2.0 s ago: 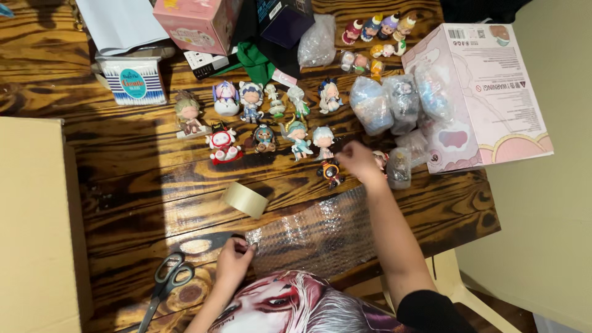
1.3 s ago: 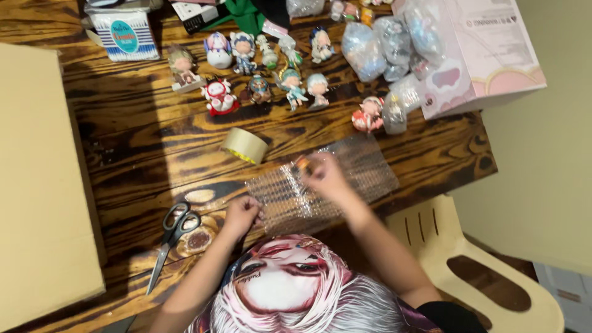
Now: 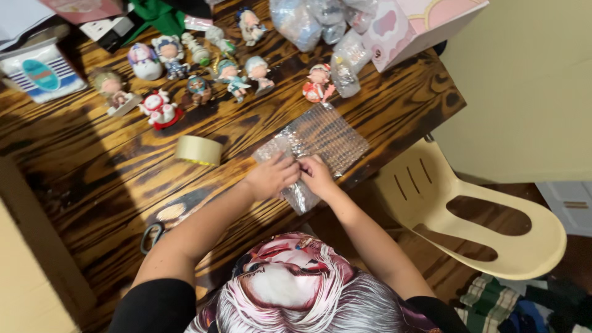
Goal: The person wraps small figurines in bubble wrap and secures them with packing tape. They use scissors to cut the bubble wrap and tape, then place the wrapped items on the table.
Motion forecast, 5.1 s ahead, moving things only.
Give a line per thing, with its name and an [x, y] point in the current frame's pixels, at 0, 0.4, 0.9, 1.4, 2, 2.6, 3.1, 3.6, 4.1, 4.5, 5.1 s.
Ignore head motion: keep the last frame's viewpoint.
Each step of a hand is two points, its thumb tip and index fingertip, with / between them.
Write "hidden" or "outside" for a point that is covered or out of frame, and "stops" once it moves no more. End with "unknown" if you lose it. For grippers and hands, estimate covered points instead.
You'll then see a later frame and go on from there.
bubble wrap sheet: [313, 153] [307, 149] [291, 149] [290, 140] [288, 142] [287, 151] [295, 150] [292, 129] [225, 172] [187, 281] [190, 250]
left hand: [279, 197]/[297, 173] [276, 194]/[299, 180] [282, 209]/[285, 174] [292, 183]/[292, 160] [290, 166]/[289, 147] [278, 177]/[296, 156] [287, 163]/[295, 146] [295, 183]/[291, 169] [205, 304]/[183, 260] [197, 303]/[158, 253] [194, 283]/[183, 258]
right hand: [299, 173]/[300, 166] [301, 175]/[296, 155] [291, 213]/[299, 182] [294, 185]/[297, 168] [290, 163]/[296, 159] [305, 144]/[310, 129] [300, 160]/[306, 146] [299, 136]/[297, 117] [242, 175]/[228, 155] [206, 281]/[178, 279] [159, 197]/[155, 185]

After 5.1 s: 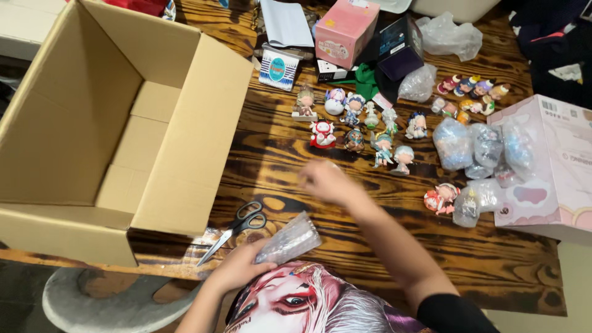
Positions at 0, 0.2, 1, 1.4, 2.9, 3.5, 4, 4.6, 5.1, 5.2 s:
bubble wrap sheet: [289, 240] [286, 235] [281, 180] [336, 163] [366, 214] [378, 191] [385, 152] [350, 176] [345, 203] [339, 193]
roll of packing tape: [327, 185] [326, 188] [328, 179] [337, 249] [359, 291] [347, 256] [319, 203] [328, 203] [320, 246] [320, 246]
left hand: [276, 267]/[276, 243] [274, 262]/[271, 239] [265, 198]/[270, 168] [319, 171]/[326, 156] [344, 233]/[348, 258] [339, 210]/[347, 222] [317, 224]/[308, 212] [330, 207]/[321, 162] [331, 232]/[363, 170] [318, 218]/[337, 173]
right hand: [299, 187]/[300, 178] [308, 176]/[306, 168] [340, 192]/[338, 188] [355, 238]/[354, 229] [383, 215]/[393, 206] [370, 186]/[356, 168] [380, 150]/[374, 129] [358, 153]/[338, 155] [331, 167]/[318, 168] [341, 168]/[332, 161]

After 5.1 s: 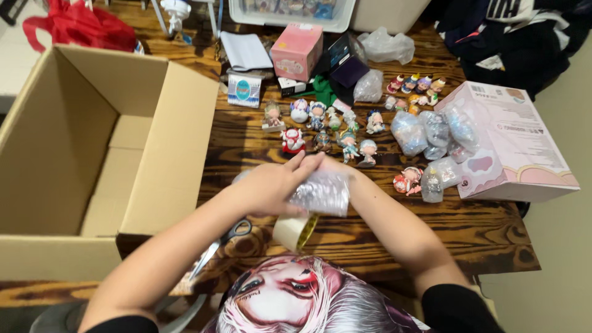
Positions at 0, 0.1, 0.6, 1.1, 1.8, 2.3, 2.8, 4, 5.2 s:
bubble wrap sheet: [313, 191] [309, 187] [260, 210] [258, 214] [262, 193] [248, 204] [266, 209] [266, 218] [257, 233]
roll of packing tape: [295, 231] [295, 231] [291, 209] [292, 201] [293, 182] [293, 182] [293, 182] [289, 205] [295, 232]
black-handled scissors: [225, 240] [225, 240] [225, 240] [225, 240] [310, 246] [345, 248] [312, 216] [355, 235] [355, 235]
left hand: [301, 215]/[319, 155] [291, 210]/[302, 168] [273, 203]/[269, 196] [257, 205]/[263, 203] [262, 180]/[273, 178] [241, 193]/[260, 190] [256, 196]/[272, 191] [254, 205]/[281, 203] [245, 224]/[264, 223]
right hand: [296, 164]/[286, 168] [307, 166]/[299, 162] [288, 211]/[293, 212] [291, 188]/[296, 193] [244, 234]/[245, 225] [339, 279]/[334, 291] [305, 237]/[291, 247] [290, 207]/[297, 205] [291, 284]/[289, 277]

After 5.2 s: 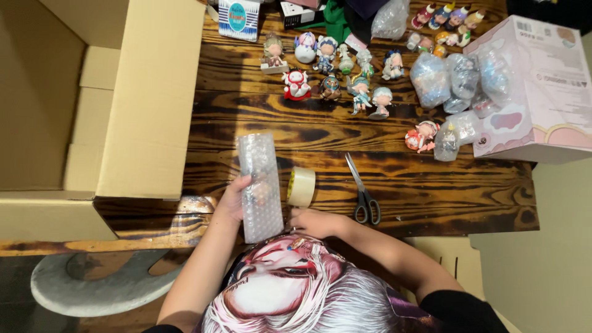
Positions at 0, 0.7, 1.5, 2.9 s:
bubble wrap sheet: [260, 187] [272, 174] [291, 197] [299, 207]
left hand: [247, 177]/[268, 176] [269, 163]/[255, 137] [292, 193]/[289, 181] [276, 178]/[300, 160]
right hand: [294, 235]/[292, 228] [289, 187]/[286, 147] [310, 188]/[303, 158] [316, 164]/[308, 156]

